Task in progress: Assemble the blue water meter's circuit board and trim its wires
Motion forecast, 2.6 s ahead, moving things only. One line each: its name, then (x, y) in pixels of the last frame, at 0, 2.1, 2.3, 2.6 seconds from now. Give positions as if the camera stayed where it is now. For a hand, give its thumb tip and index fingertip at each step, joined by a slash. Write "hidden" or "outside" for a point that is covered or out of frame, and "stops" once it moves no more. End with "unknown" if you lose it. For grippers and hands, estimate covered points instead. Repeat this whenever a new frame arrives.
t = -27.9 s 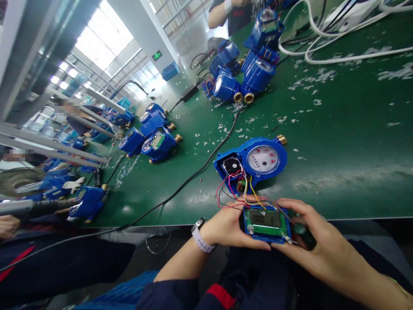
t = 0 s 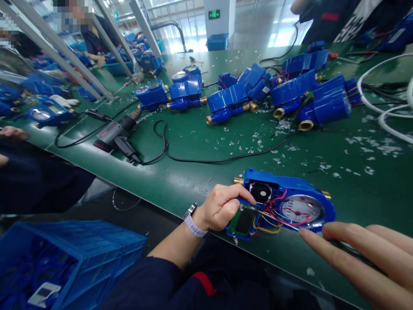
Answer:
left hand: (239, 203)/(254, 206) (238, 209)/(251, 214) stops

